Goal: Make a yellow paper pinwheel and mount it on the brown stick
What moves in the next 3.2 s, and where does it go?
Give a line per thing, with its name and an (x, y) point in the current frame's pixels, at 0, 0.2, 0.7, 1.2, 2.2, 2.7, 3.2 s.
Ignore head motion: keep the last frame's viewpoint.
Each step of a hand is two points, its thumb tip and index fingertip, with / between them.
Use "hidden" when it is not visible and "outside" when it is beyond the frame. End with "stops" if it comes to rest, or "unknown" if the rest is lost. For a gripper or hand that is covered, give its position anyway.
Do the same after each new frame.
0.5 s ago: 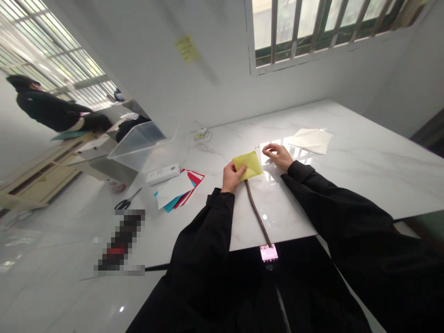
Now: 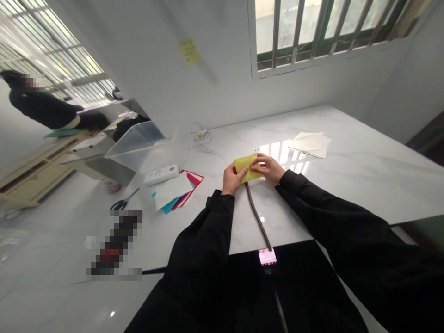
right hand: (250, 169)/(251, 168) (250, 170)/(251, 170) (250, 170)/(250, 170) (250, 169)/(251, 168) (249, 166)/(252, 167) (249, 166)/(255, 147) (248, 166)/(251, 155)

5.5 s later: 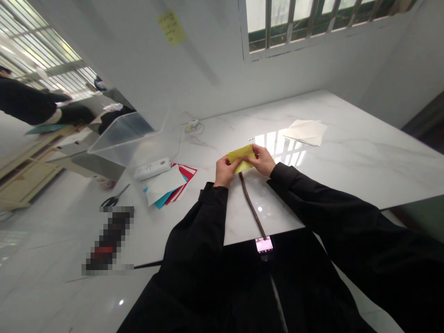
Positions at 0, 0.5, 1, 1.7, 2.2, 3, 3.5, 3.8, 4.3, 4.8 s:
yellow folded paper pinwheel: (241, 157) (241, 158) (241, 158) (241, 157) (249, 151) (251, 163) stops
brown wooden stick: (251, 205) (251, 205) (251, 205) (251, 205) (251, 205) (228, 202) (220, 177) stops
left hand: (243, 158)/(240, 155) (244, 157)/(240, 156) (243, 157)/(239, 154) (241, 156)/(238, 152) (233, 154)/(232, 155) (239, 169)/(240, 164) (244, 159)/(243, 153) stops

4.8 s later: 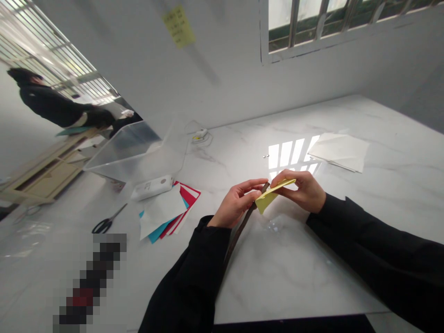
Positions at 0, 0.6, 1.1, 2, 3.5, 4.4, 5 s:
yellow folded paper pinwheel: (273, 193) (274, 193) (272, 190) (269, 187) (287, 165) (267, 155) (272, 158)
brown wooden stick: (235, 241) (234, 240) (239, 245) (250, 276) (258, 252) (256, 238) (252, 238)
left hand: (264, 193)/(269, 182) (264, 194)/(268, 181) (259, 185)/(268, 181) (271, 193)/(268, 183) (272, 193)/(271, 186) (258, 183)/(254, 177) (259, 185)/(256, 178)
right hand: (273, 189)/(272, 189) (273, 190)/(272, 188) (272, 190)/(270, 186) (269, 186)/(264, 180) (287, 165)/(287, 158) (284, 165)/(279, 167) (289, 159)/(289, 177)

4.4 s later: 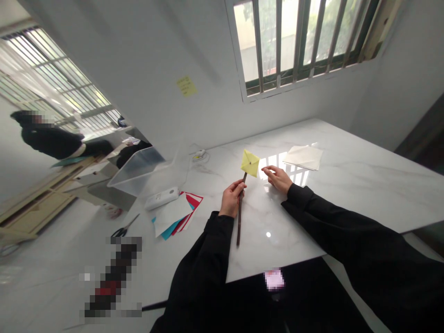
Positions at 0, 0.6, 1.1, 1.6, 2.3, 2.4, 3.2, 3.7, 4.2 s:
yellow folded paper pinwheel: (250, 163) (254, 165) (254, 165) (254, 165) (258, 165) stops
small metal pin: (250, 163) (255, 165) (254, 164) (255, 164) (258, 165) stops
right hand: (263, 169)/(262, 172) (267, 165)/(270, 179) (264, 170)/(269, 186) (266, 174)/(265, 173) (266, 175)/(275, 186) (267, 177)/(274, 185) (269, 169)/(272, 161) (269, 171)/(268, 165) (269, 170)/(270, 170)

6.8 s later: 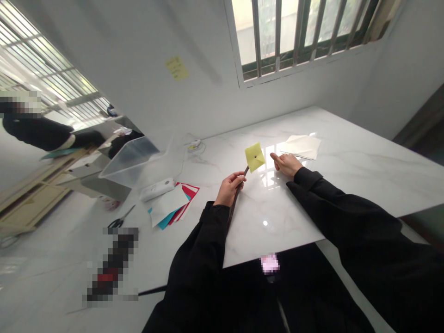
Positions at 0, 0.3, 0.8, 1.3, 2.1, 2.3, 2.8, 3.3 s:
yellow folded paper pinwheel: (255, 156) (256, 156) (255, 155) (255, 156) (243, 150) (227, 150) (221, 159) (224, 167)
brown wooden stick: (236, 196) (236, 195) (237, 194) (237, 195) (235, 192) (248, 190) (253, 186) (259, 196)
small metal pin: (256, 157) (257, 157) (256, 155) (256, 156) (244, 150) (227, 149) (222, 158) (225, 166)
left hand: (246, 176)/(245, 174) (247, 176)/(246, 174) (246, 176)/(245, 174) (247, 177)/(246, 174) (240, 173)/(239, 168) (239, 173)/(237, 168) (232, 171)/(230, 170) (226, 168)/(224, 165)
right hand: (271, 154)/(277, 171) (270, 154)/(272, 163) (264, 171)/(272, 178) (274, 156)/(273, 138) (266, 170)/(266, 171) (254, 177)/(256, 181) (245, 186)/(250, 193) (250, 197)/(256, 203)

